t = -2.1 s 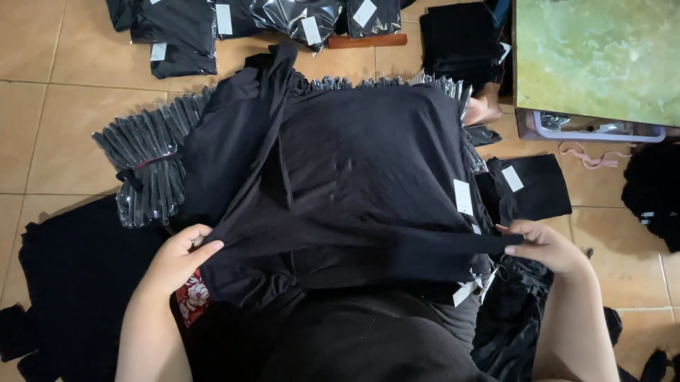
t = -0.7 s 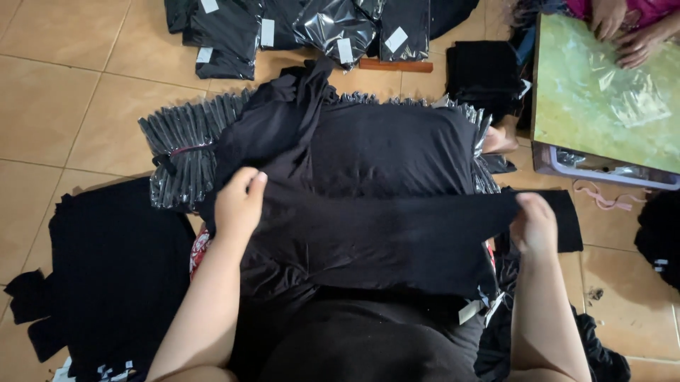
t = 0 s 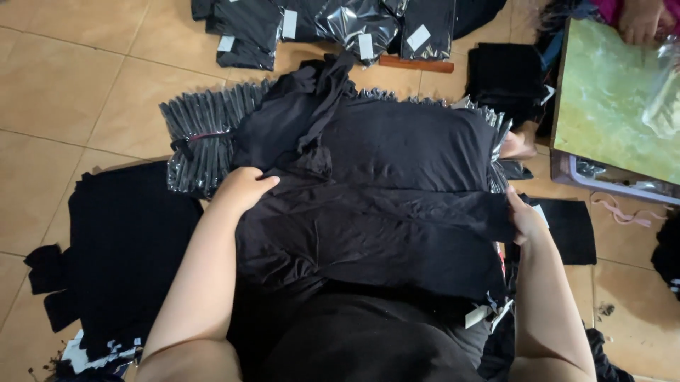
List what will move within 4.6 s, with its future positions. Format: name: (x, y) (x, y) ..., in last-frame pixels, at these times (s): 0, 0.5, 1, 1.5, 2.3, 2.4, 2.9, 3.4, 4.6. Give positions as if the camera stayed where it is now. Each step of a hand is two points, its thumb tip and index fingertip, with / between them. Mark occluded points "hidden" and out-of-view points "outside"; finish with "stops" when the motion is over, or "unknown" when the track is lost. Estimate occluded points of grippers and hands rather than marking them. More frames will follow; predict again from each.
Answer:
black long-sleeved shirt with white tag: (367, 228) (364, 229) (363, 224) (364, 220) (369, 233) (369, 242) (357, 255) (359, 250) (360, 249)
left hand: (281, 181)/(265, 179) (272, 211)/(241, 202) (268, 174)/(260, 169) (267, 165)/(257, 174) (245, 199)/(234, 220) (243, 216)/(226, 239) (241, 244)/(228, 248) (270, 223)/(250, 211) (267, 218)/(253, 216)
right hand: (506, 186)/(494, 198) (522, 197)/(532, 208) (497, 207)/(494, 211) (511, 194)/(495, 203) (533, 226)/(537, 255) (529, 244)/(526, 268) (505, 266)/(502, 276) (495, 251)/(497, 242) (515, 240)/(504, 240)

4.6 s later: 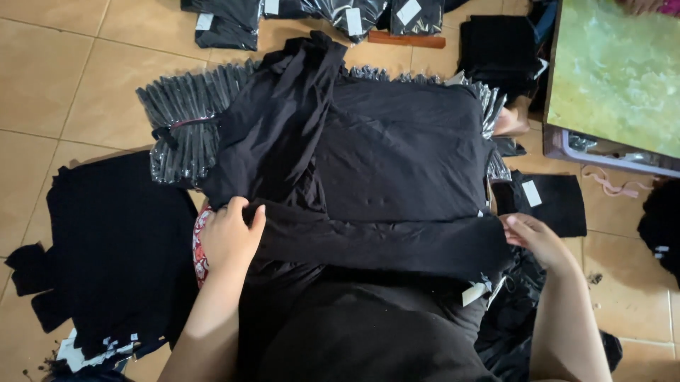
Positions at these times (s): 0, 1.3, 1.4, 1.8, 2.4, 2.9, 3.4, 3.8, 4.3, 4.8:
black long-sleeved shirt with white tag: (356, 236) (341, 235) (342, 234) (341, 223) (343, 227) (342, 228) (334, 227) (340, 230) (340, 227) (364, 227)
left hand: (259, 209)/(244, 208) (272, 184)/(258, 158) (287, 196)/(272, 170) (289, 206)/(262, 174) (283, 204)/(269, 189) (267, 203)/(264, 201) (263, 203)/(258, 201) (267, 197)/(259, 194) (276, 202)/(258, 198) (270, 207)/(260, 202)
right hand: (509, 218)/(499, 218) (456, 187)/(445, 174) (396, 189)/(380, 178) (307, 131)/(301, 133) (426, 22)/(421, 30) (381, 111)/(359, 83) (437, 37)/(436, 35) (395, 85)/(379, 65) (428, 47)/(430, 38) (515, 177)/(519, 177)

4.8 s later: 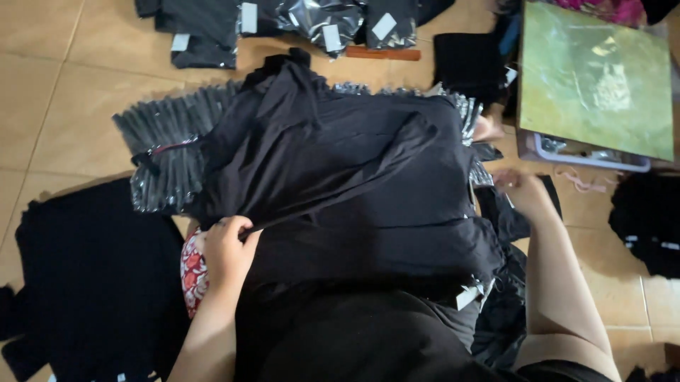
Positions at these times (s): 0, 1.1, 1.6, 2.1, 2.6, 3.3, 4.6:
left hand: (260, 230)/(249, 226) (263, 227)/(254, 226) (263, 228)/(254, 228) (265, 227)/(254, 225) (261, 228)/(250, 225) (261, 226)/(253, 227) (343, 244)/(353, 204)
right hand: (496, 186)/(500, 185) (516, 282)/(510, 282) (504, 269)/(505, 265) (470, 262)/(482, 229) (446, 166)/(446, 149) (478, 73)/(459, 63) (510, 215)/(513, 220)

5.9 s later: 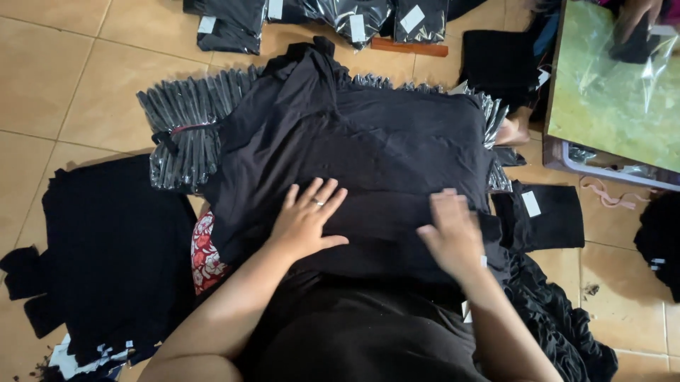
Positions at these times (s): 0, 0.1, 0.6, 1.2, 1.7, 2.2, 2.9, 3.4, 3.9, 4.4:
black long-sleeved shirt with white tag: (356, 231) (358, 230) (358, 213) (367, 190) (364, 214) (358, 228) (332, 234) (326, 228) (316, 243) (355, 235)
left hand: (346, 241)/(344, 191) (336, 240)/(331, 189) (266, 113)/(259, 102) (296, 95)/(271, 96) (268, 141)/(266, 145) (267, 209)/(265, 208) (270, 211)/(259, 206) (263, 208)/(256, 210) (257, 210)/(271, 198) (275, 189)/(266, 194)
right hand: (421, 228)/(434, 194) (457, 223)/(472, 193) (492, 167)/(490, 145) (501, 160)/(510, 156) (528, 211)/(533, 210) (513, 246)/(499, 248) (378, 162)/(374, 154) (314, 85)/(314, 91) (519, 320)/(510, 323) (535, 235)/(552, 232)

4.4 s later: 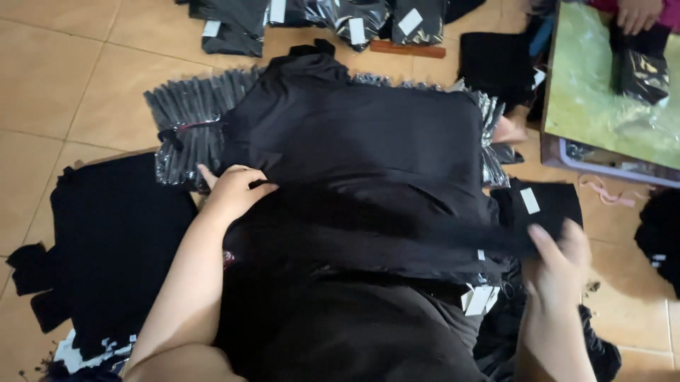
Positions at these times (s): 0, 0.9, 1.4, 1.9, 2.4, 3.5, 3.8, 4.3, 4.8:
black long-sleeved shirt with white tag: (356, 228) (359, 227) (364, 221) (371, 223) (373, 224) (371, 222) (365, 222) (356, 224) (351, 222)
left hand: (278, 184)/(270, 189) (287, 179)/(275, 181) (289, 173)/(287, 158) (372, 242)/(373, 182) (368, 248)/(371, 183) (370, 244)/(371, 185) (371, 243)/(371, 185) (370, 243)/(371, 185) (409, 227)/(414, 192)
right hand: (533, 227)/(550, 223) (542, 239)/(543, 247) (498, 225)/(502, 218) (478, 223)/(482, 216) (430, 225)/(444, 195) (496, 242)/(501, 222) (498, 228)/(487, 199) (430, 232)/(445, 197) (458, 235)/(470, 211)

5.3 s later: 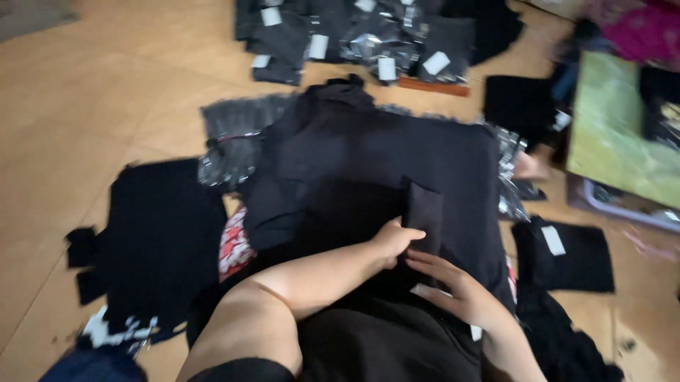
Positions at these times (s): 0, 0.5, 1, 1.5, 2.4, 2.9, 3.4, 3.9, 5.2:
black long-sleeved shirt with white tag: (356, 236) (318, 215) (320, 212) (379, 231) (382, 219) (388, 223) (429, 135) (393, 211) (372, 207)
left hand: (424, 233)/(424, 221) (285, 205)/(281, 185) (281, 201)/(273, 181) (345, 198)/(337, 160) (359, 199)/(343, 164) (354, 186)/(332, 177) (373, 144)/(379, 120) (316, 247)/(333, 250) (364, 205)/(348, 175)
right hand: (421, 291)/(406, 264) (402, 235)/(390, 226) (350, 213)/(359, 199) (452, 200)/(476, 179) (416, 254)/(436, 219) (435, 184)/(436, 184) (497, 159)/(503, 151) (472, 272)/(456, 275) (347, 140)/(356, 130)

